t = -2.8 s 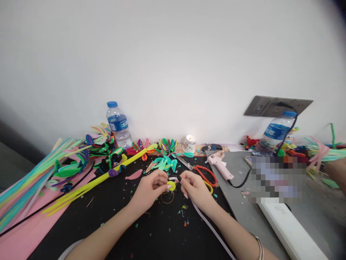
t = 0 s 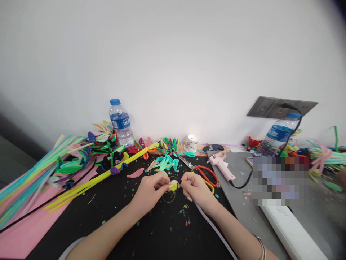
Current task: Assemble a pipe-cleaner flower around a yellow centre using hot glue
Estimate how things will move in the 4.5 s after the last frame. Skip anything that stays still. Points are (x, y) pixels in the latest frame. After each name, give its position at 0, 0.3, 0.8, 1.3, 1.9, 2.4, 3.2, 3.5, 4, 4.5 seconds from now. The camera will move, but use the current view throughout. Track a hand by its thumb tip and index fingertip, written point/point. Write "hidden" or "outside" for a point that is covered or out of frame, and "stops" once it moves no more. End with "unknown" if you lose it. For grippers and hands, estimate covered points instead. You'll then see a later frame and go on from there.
yellow pipe-cleaner coil: (174, 186) (173, 186) (173, 185) (171, 181) (169, 179) (170, 179) (169, 178) (170, 177) (167, 175) (167, 175)
pale pink pipe cleaner: (208, 220) (207, 220) (198, 199) (188, 196) stops
pink hot glue gun: (220, 164) (220, 164) (220, 164) (219, 160) (224, 157) (221, 152) (201, 173) stops
left hand: (172, 186)/(170, 187) (172, 185)/(170, 187) (172, 184)/(170, 178) (170, 182)/(168, 178) (168, 179)/(170, 173) (169, 178)/(167, 176) (168, 176)/(166, 173) (169, 176)/(166, 174) (167, 173)/(164, 172) (166, 174)/(164, 172)
right hand: (178, 182)/(184, 185) (178, 182)/(184, 186) (196, 160)/(193, 154) (223, 168)/(228, 166) (224, 162)/(231, 158) (220, 161)/(224, 152) (198, 176)/(196, 183) (198, 176)/(196, 184) (198, 177)/(196, 184) (198, 177)/(196, 181)

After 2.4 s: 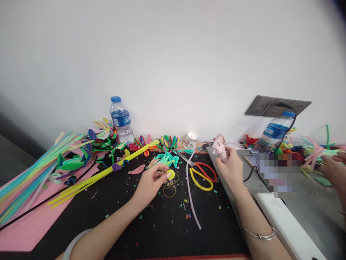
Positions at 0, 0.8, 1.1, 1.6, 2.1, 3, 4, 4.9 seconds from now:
pink hot glue gun: (220, 149) (201, 168) (201, 168) (201, 168) (201, 168) (201, 168) (199, 170) (198, 170)
right hand: (219, 157)/(223, 149) (199, 171)/(196, 178) (199, 172)/(196, 179) (198, 172)/(196, 179) (199, 172)/(196, 176) (199, 171)/(197, 179) (196, 174)/(195, 180) (194, 174)/(191, 178)

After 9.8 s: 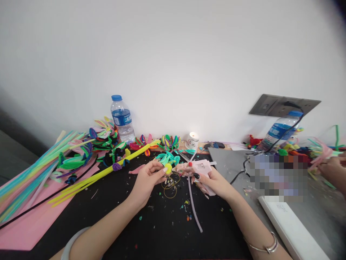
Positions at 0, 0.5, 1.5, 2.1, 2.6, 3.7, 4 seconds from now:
yellow pipe-cleaner coil: (168, 169) (168, 169) (169, 171) (173, 176) (175, 177) stops
pale pink pipe cleaner: (191, 193) (191, 193) (191, 193) (198, 203) (208, 204) stops
pink hot glue gun: (200, 170) (198, 173) (217, 157) (219, 160) stops
left hand: (168, 168)/(163, 168) (168, 168)/(163, 166) (169, 170)/(166, 170) (173, 176)/(169, 172) (174, 177)/(170, 173) (173, 178)/(172, 173) (170, 178)/(174, 176)
right hand: (196, 174)/(194, 179) (195, 178)/(192, 179) (218, 159)/(221, 153) (198, 159)/(196, 159) (192, 168)/(190, 168) (185, 179)/(187, 182) (185, 181)/(188, 183)

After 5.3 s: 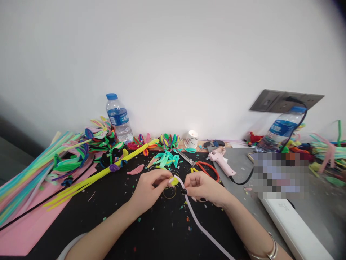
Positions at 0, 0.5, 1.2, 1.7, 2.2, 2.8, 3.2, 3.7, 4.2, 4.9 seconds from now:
yellow pipe-cleaner coil: (174, 181) (174, 179) (175, 182) (175, 182) (175, 182) (172, 175) (174, 178) (175, 179) (175, 180) (171, 172)
pale pink pipe cleaner: (198, 223) (199, 219) (211, 214) (210, 217) (205, 219) (202, 215) (195, 221) (193, 224) (191, 222) (193, 215)
left hand: (171, 179)/(173, 180) (171, 178)/(171, 177) (172, 178)/(170, 176) (173, 178)/(170, 176) (173, 178)/(170, 175) (169, 173)/(167, 172) (171, 174)/(169, 173) (173, 177)/(169, 173) (173, 177)/(170, 173) (169, 171)/(166, 169)
right hand: (183, 191)/(187, 192) (185, 187)/(183, 190) (190, 188)/(188, 193) (189, 191)/(186, 196) (185, 189)/(182, 196) (182, 185)/(184, 189) (181, 185)/(189, 195) (180, 187)/(188, 198) (178, 189)/(186, 200) (177, 184)/(179, 182)

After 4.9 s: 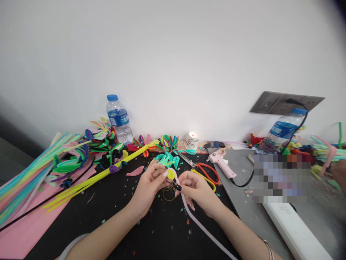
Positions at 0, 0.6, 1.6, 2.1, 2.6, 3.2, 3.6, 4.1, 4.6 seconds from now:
yellow pipe-cleaner coil: (171, 174) (170, 172) (170, 173) (174, 177) (176, 179) (174, 176) (174, 181) (174, 181) (169, 175)
pale pink pipe cleaner: (193, 218) (179, 180) (192, 215) (190, 217) (191, 217) (188, 219) (193, 219) (201, 218) (202, 212)
left hand: (169, 173)/(166, 170) (168, 171)/(164, 171) (168, 172)/(164, 172) (171, 177)/(167, 177) (173, 179)/(170, 180) (172, 176)/(167, 177) (173, 181)/(167, 177) (172, 181)/(174, 176) (170, 174)/(168, 173)
right hand: (177, 186)/(179, 184) (180, 184)/(174, 178) (180, 184)/(178, 188) (177, 190)/(177, 195) (176, 191)/(176, 199) (177, 183)/(179, 187) (178, 185)/(179, 191) (178, 185)/(178, 191) (183, 179)/(179, 174)

